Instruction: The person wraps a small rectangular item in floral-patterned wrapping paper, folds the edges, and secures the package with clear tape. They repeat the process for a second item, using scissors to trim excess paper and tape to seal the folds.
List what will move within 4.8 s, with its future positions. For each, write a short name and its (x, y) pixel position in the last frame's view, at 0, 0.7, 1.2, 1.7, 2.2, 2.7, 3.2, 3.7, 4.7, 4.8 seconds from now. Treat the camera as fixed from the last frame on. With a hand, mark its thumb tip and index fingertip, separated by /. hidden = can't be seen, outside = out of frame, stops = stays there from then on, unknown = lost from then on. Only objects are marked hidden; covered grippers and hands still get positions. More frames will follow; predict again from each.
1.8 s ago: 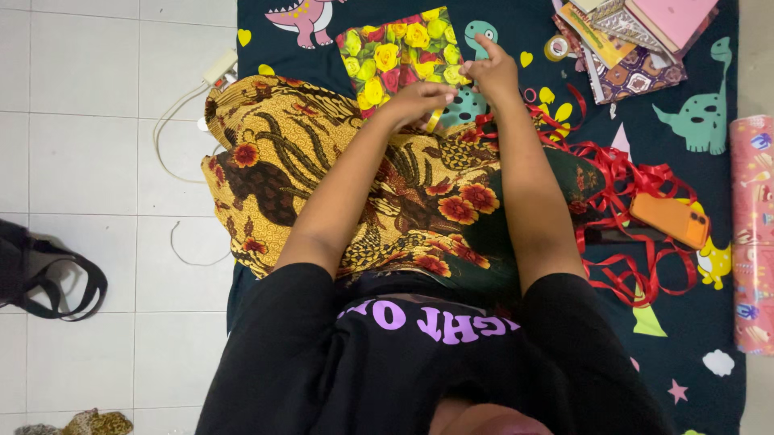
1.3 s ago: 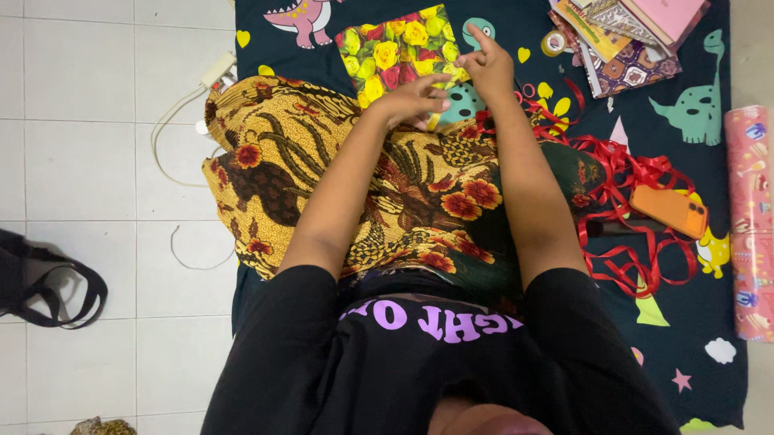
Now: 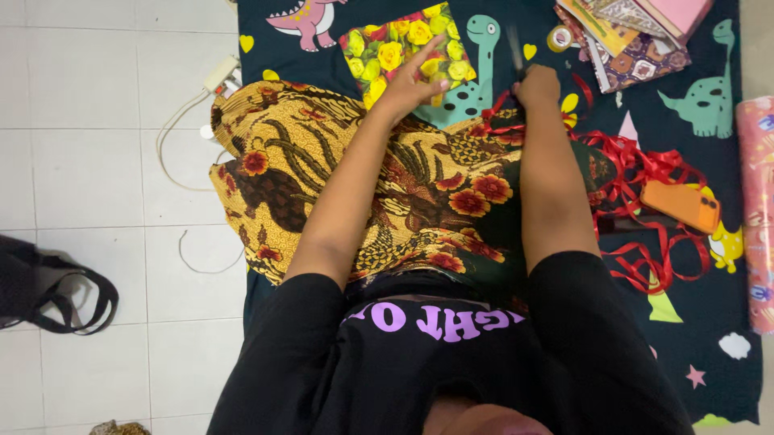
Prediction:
floral paper-wrapped package: (405, 56) (405, 56) (405, 56) (405, 56) (405, 56) (405, 56) (405, 56) (405, 56) (422, 63) (434, 49)
scissors with red and black handles: (519, 63) (477, 80) (483, 82) (479, 84) (525, 74) (537, 89) stops
roll of clear tape: (435, 97) (435, 71) (441, 69) (449, 77) (445, 78) (463, 96) (460, 100) (409, 87) (318, 64) (318, 64)
left hand: (450, 85)/(441, 34) (438, 87)/(437, 31) (435, 89)/(438, 32) (437, 98)/(445, 41) (437, 96)/(442, 39) (450, 106)/(462, 50) (448, 109)/(461, 57) (402, 83)/(393, 11) (389, 69)/(369, 53) (391, 50)/(380, 41)
right hand: (515, 85)/(526, 73) (496, 106)/(486, 82) (498, 108)/(488, 84) (494, 105)/(482, 86) (521, 99)/(528, 88) (460, 65)/(453, 54) (462, 55)/(455, 49) (497, 44)/(487, 35) (468, 61)/(494, 36) (475, 55)/(500, 32)

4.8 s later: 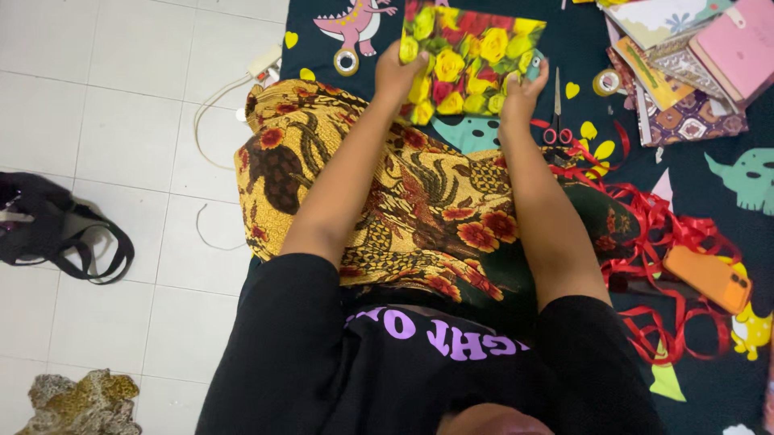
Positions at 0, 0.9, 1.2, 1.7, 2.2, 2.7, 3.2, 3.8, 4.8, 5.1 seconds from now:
floral paper-wrapped package: (469, 65) (471, 83) (489, 83) (499, 89) (472, 88) (464, 90) (464, 86) (466, 86) stops
left hand: (427, 60)/(418, 48) (473, 88)/(463, 62) (433, 88)/(440, 52) (443, 63)/(454, 47) (449, 46)/(452, 35) (455, 56)/(449, 42) (440, 46)/(449, 26) (445, 47)/(453, 20) (454, 64)/(450, 47) (451, 57)/(442, 50)
right hand: (514, 76)/(545, 58) (506, 70)/(558, 37) (546, 61)/(605, 39) (573, 64)/(611, 37) (533, 70)/(579, 44) (527, 84)/(570, 39) (510, 70)/(536, 49) (507, 72)/(532, 51) (550, 36)/(604, 3) (555, 41)/(609, 3)

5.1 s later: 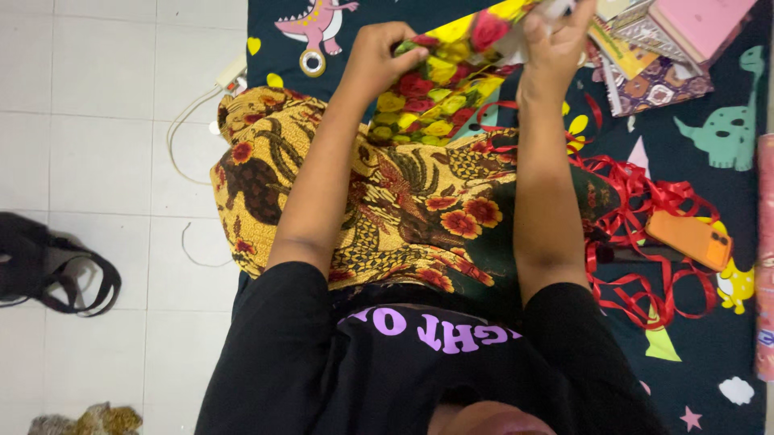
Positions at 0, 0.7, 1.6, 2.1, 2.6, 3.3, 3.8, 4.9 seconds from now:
floral paper-wrapped package: (445, 80) (453, 62) (454, 79) (444, 69) (446, 68) (449, 83) (448, 75) (453, 91)
left hand: (423, 52)/(413, 46) (431, 41)/(418, 40) (446, 45)/(431, 44) (419, 35)/(411, 36) (416, 35)/(411, 32) (409, 49)/(422, 29) (408, 41)/(418, 30) (416, 59)/(401, 54)
right hand: (524, 28)/outside (535, 25)/outside outside (544, 21)/outside (491, 45)/(514, 2) (495, 50)/outside (499, 47)/(516, 14) (516, 64)/(518, 14)

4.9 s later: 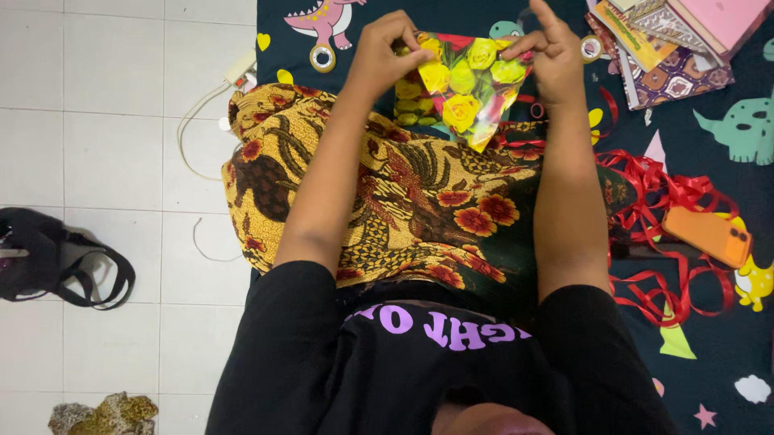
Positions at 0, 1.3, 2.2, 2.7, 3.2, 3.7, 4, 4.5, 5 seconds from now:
floral paper-wrapped package: (462, 85) (450, 75) (452, 73) (451, 76) (448, 71) (451, 72) (450, 68) stops
left hand: (423, 52)/(407, 47) (414, 39)/(405, 27) (403, 21)/(395, 54) (403, 20)/(407, 46) (430, 38)/(394, 5) (442, 65)/(414, 27) (459, 106)/(448, 79) (440, 95)/(451, 76) (424, 94)/(428, 54)
right hand: (531, 54)/(533, 0) (513, 39)/(528, 7) (518, 36)/(545, 6) (522, 38)/(546, 9) (497, 40)/(534, 7) (495, 42)/(533, 10) (496, 54)/(529, 21) (480, 55)/(520, 22) (469, 60)/(512, 24)

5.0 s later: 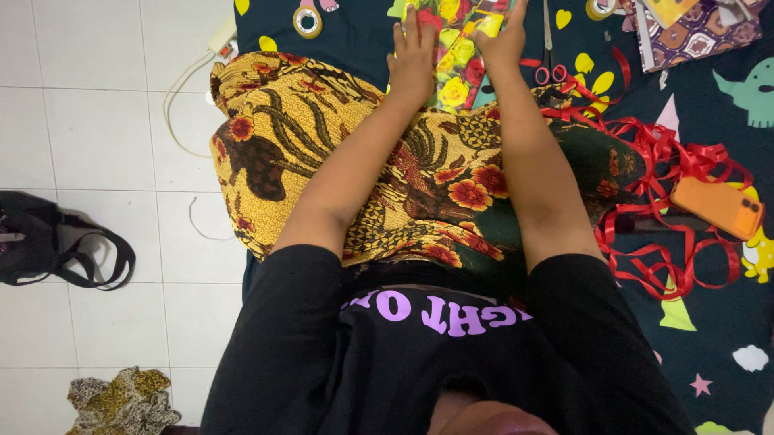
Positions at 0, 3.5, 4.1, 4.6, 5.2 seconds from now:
floral paper-wrapped package: (450, 43) (445, 60) (444, 57) (450, 54) (453, 57)
right hand: (476, 32)/outside (509, 31)/outside (511, 18)/outside (519, 17)/outside (521, 25)/outside

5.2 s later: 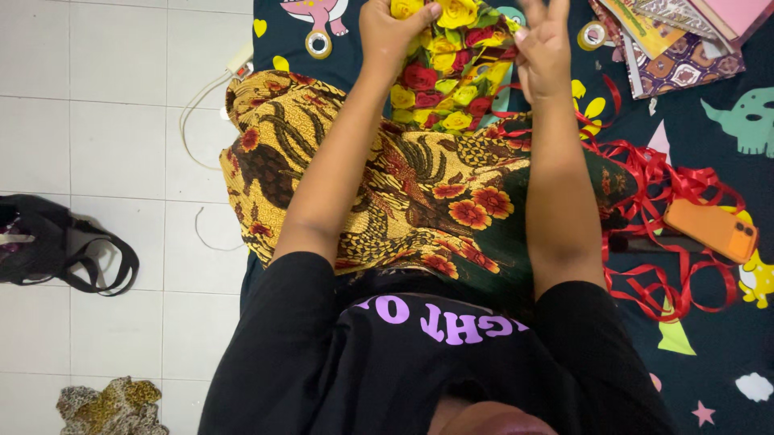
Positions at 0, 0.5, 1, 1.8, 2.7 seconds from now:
floral paper-wrapped package: (452, 63) (452, 64) (445, 65) (445, 81) (435, 77)
left hand: (434, 8)/(425, 11) (438, 39)/(409, 3) (430, 33)/(423, 20) (407, 54)/(414, 55) (383, 16)/(403, 12)
right hand: (518, 33)/outside (508, 31)/outside (499, 43)/outside (514, 58)/(508, 2) (500, 52)/(508, 7)

